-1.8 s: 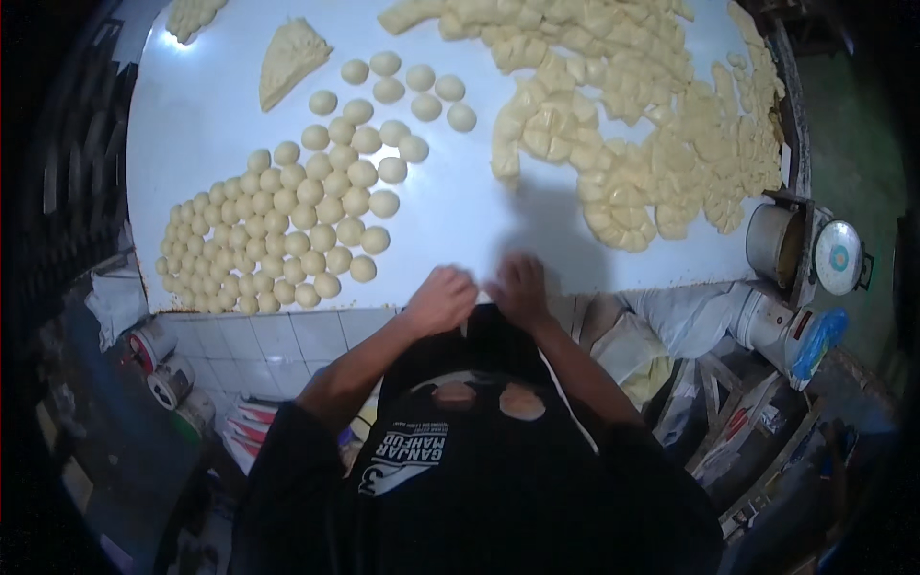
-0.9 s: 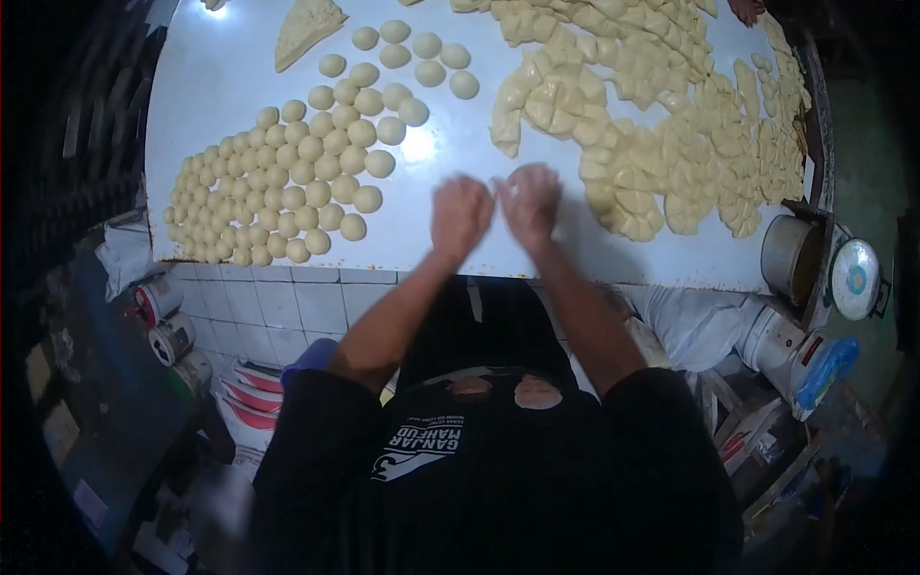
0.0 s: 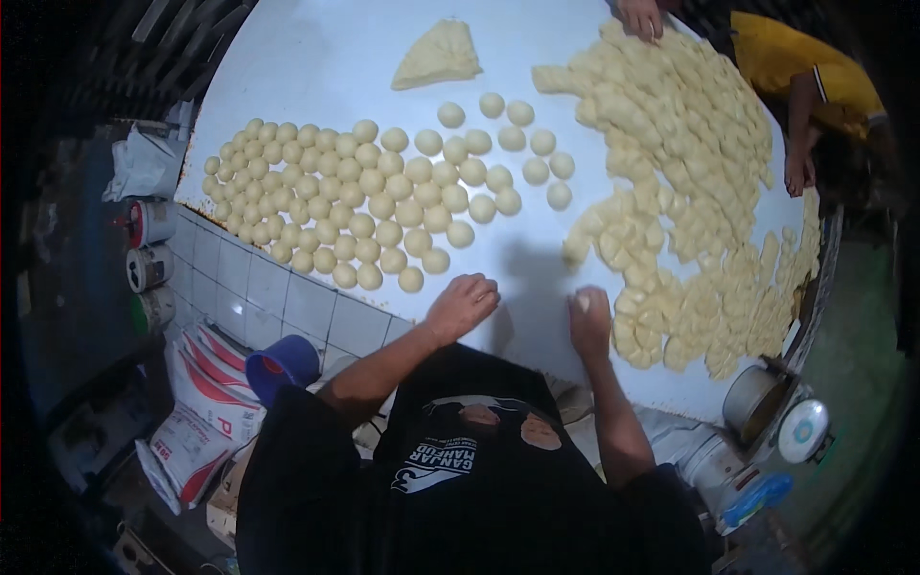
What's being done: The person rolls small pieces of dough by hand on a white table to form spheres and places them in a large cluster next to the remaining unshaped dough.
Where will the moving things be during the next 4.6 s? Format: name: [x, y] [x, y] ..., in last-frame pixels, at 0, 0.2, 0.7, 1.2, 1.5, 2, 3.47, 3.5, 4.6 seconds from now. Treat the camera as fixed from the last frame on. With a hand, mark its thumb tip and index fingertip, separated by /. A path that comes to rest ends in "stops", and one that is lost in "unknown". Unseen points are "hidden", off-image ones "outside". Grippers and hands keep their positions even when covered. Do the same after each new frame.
small dough ball: [584, 302] [515, 121] [527, 246] [553, 329] [563, 334] [580, 298] [533, 194] stops
small dough ball: [474, 295] [478, 313] [470, 308] [462, 304] [482, 324] [490, 277] [545, 323] [555, 326] [555, 301]
left hand: [493, 314]/[495, 303] [486, 325]/[498, 311] [438, 42]/[438, 33] [484, 320]/[484, 301] [504, 324]/[503, 313] [518, 276]/[511, 269] [476, 323]/[479, 291] [476, 322]/[479, 289] [507, 227]/[520, 177]
right hand: [566, 302]/[578, 294] [502, 121]/[505, 108] [511, 246]/[522, 226] [524, 335]/[540, 331] [537, 339]/[547, 328] [554, 290]/[567, 287] [524, 311]/[537, 302] [527, 323]/[538, 312] [528, 303]/[539, 296]

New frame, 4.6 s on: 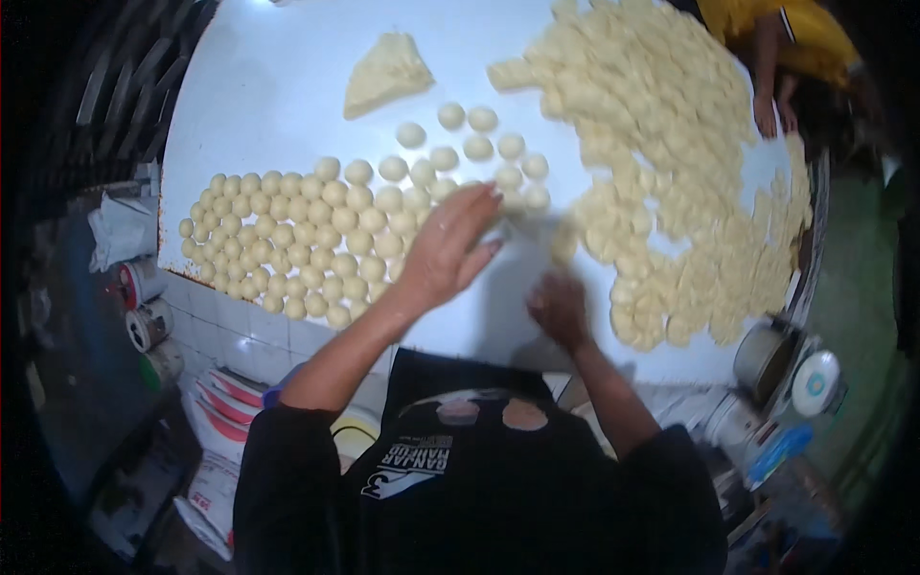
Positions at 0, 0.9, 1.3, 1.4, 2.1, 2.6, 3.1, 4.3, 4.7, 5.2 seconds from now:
small dough ball: [553, 299] [571, 311] [541, 125] [531, 126] stops
small dough ball: hidden hidden hidden hidden [542, 218] [445, 330] [453, 314] [452, 327] [443, 293] [491, 311]
small dough ball: hidden hidden hidden hidden hidden [562, 226] [474, 324] [556, 341] [567, 321] [546, 312]
left hand: [493, 247]/[497, 197] [505, 315]/[512, 290] [508, 324]/[516, 303] [501, 317]/[511, 297] [515, 307]/[513, 291] [454, 339]/[453, 331] [479, 333]/[476, 315] [481, 328]/[481, 317] [478, 308]/[474, 298] [515, 319]/[514, 313]
right hand: [526, 306]/[537, 296] [558, 315]/[569, 296] [555, 130]/[579, 117] [545, 140]/[567, 118] [544, 240]/[562, 218] [549, 252]/[570, 229] [487, 307]/[489, 300] [530, 346]/[541, 334] [540, 326]/[553, 315] [519, 308]/[533, 304]

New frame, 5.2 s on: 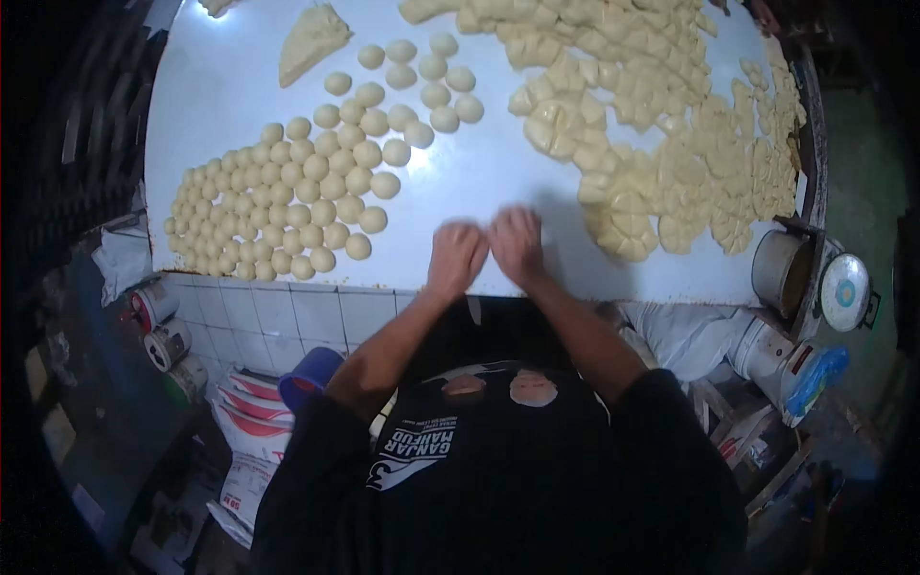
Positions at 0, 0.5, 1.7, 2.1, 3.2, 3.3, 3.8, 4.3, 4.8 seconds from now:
small dough ball: [460, 244] [427, 213] [447, 238] [486, 219] [519, 103] [501, 74] [492, 77] stops
small dough ball: [515, 231] [546, 207] [546, 227] [472, 50] stops
small dough ball: hidden hidden hidden hidden hidden hidden [509, 119] [418, 220] [429, 258]
small dough ball: hidden hidden hidden hidden hidden hidden hidden [534, 135] [486, 275]
left hand: [482, 245]/[478, 237] [454, 215]/[450, 207] [455, 248]/[459, 232] [501, 234]/[506, 195] [473, 235]/[460, 199] [477, 231]/[468, 194] [509, 122]/[508, 115] [445, 226]/[443, 190] [517, 125]/[543, 108]
right hand: [484, 233]/[498, 226] [512, 216]/[527, 207] [534, 248]/[537, 222] [483, 95]/[501, 73] [498, 120]/[510, 88] [498, 92]/[513, 63] [514, 267]/[520, 254] [526, 156]/[541, 142] [493, 288]/[503, 274]

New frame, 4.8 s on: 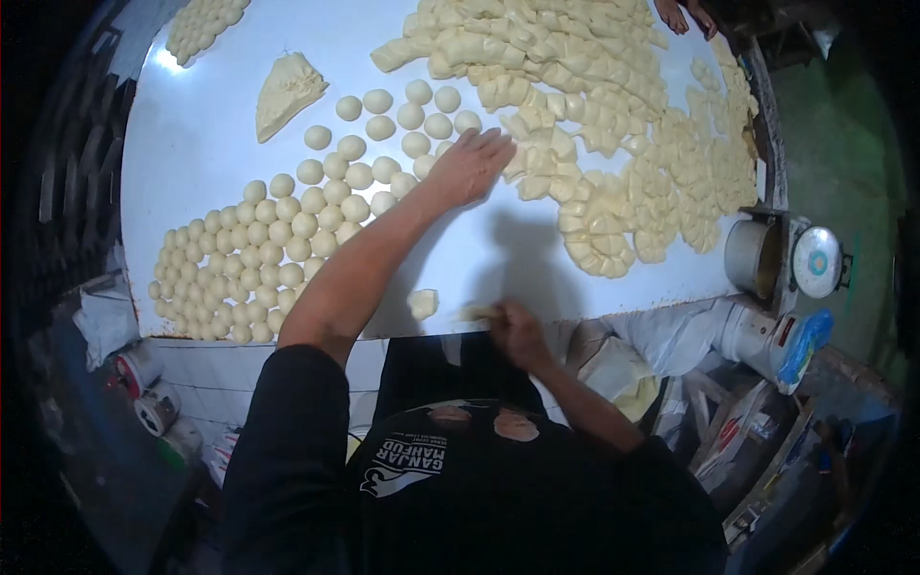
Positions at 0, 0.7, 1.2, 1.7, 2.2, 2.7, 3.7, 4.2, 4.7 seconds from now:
small dough ball: [423, 303] [440, 314] [416, 254] [433, 298] [440, 237] [416, 282] [473, 269] [498, 262] [513, 224]
small dough ball: [479, 312] [502, 297] [518, 237] [515, 281] [517, 226] [532, 264] [472, 150] stops
left hand: [491, 167]/[514, 147] [466, 320]/[461, 313] [452, 280]/[444, 271] [458, 296]/[453, 287] [467, 233]/[457, 228] [440, 279]/[438, 271] [491, 275]/[499, 246] [447, 274]/[427, 240] [451, 272]/[431, 239]
right hand: [487, 323]/[495, 309] [473, 300]/[485, 291] [485, 244]/[499, 236] [485, 281]/[498, 271] [481, 243]/[496, 235] [497, 271]/[510, 261] [474, 161]/[506, 133] [469, 280]/[478, 267] [482, 237]/[490, 227]

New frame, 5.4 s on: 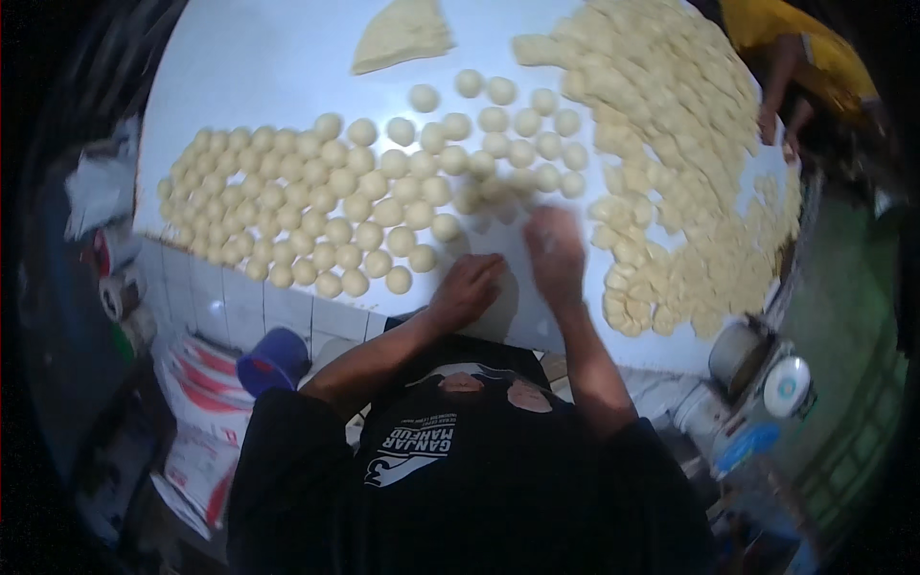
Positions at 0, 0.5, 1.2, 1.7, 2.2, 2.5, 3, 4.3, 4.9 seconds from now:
small dough ball: hidden [592, 215] [514, 257] [468, 295] [450, 295] [478, 310] [482, 258] [481, 253] [472, 273]
small dough ball: hidden hidden [560, 258] [573, 364] [541, 329] [532, 329] [564, 298] [572, 285] [582, 293]
segmented dough strip: [621, 201] [617, 198] [594, 226] [605, 218] stops
left hand: [493, 295]/[500, 267] [590, 235]/[602, 222] [512, 269]/[530, 238] [462, 308]/[466, 298] [460, 308]/[466, 293] [497, 305]/[493, 294] [505, 280]/[503, 270] [508, 273]/[504, 265] [491, 285]/[494, 275]
right hand: [520, 232]/[532, 220] [552, 331]/[557, 326] [542, 264]/[565, 260] [573, 367]/[575, 359] [516, 321]/[531, 321] [519, 315]/[534, 316] [526, 298]/[541, 299] [539, 291]/[553, 287] [562, 291]/[572, 281]

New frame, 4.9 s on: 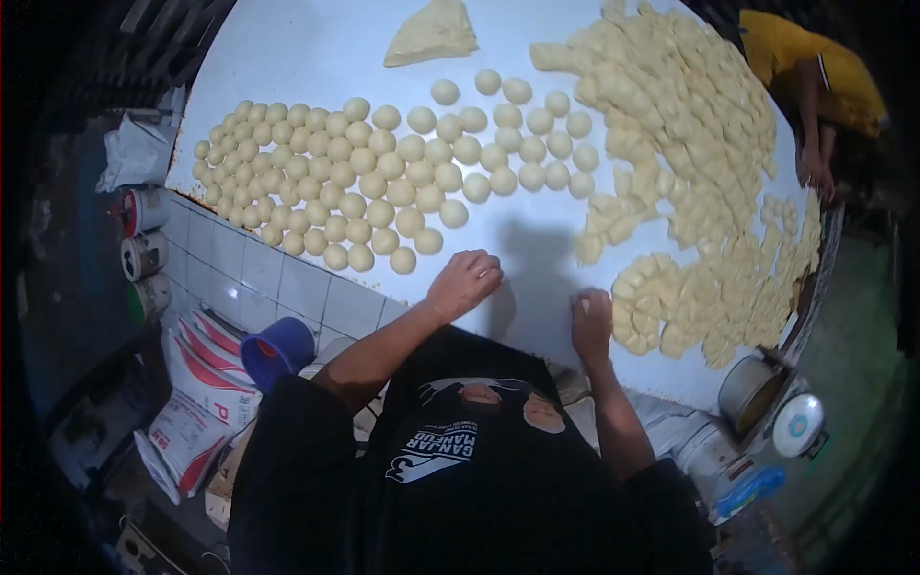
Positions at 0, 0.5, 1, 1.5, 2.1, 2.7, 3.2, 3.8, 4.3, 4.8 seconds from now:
small dough ball: [476, 272] [483, 295] [504, 265] [469, 292] [494, 302] [583, 306] [518, 367] [561, 344] [559, 319] [542, 307]
small dough ball: [586, 303] [571, 287] [556, 271] [565, 308] [559, 165] [545, 88] stops
small dough ball: hidden hidden hidden [590, 249] [590, 249] [590, 249] [501, 375] [489, 299] [479, 270] [497, 305]
left hand: [494, 286]/[497, 276] [486, 313]/[503, 293] [521, 279]/[520, 271] [491, 300]/[492, 291] [502, 311]/[509, 292] [527, 257]/[544, 224] [502, 338]/[506, 334] [497, 311]/[508, 294] [494, 285]/[493, 277] [510, 313]/[506, 304]
right hand: [565, 299]/[577, 290] [461, 32]/[466, 33] [533, 263]/[546, 263] [539, 317]/[550, 308] [552, 175]/[567, 141] [560, 297]/[574, 288] [504, 367]/[507, 353] [554, 352]/[566, 345] [536, 313]/[558, 309] [519, 293]/[532, 295]

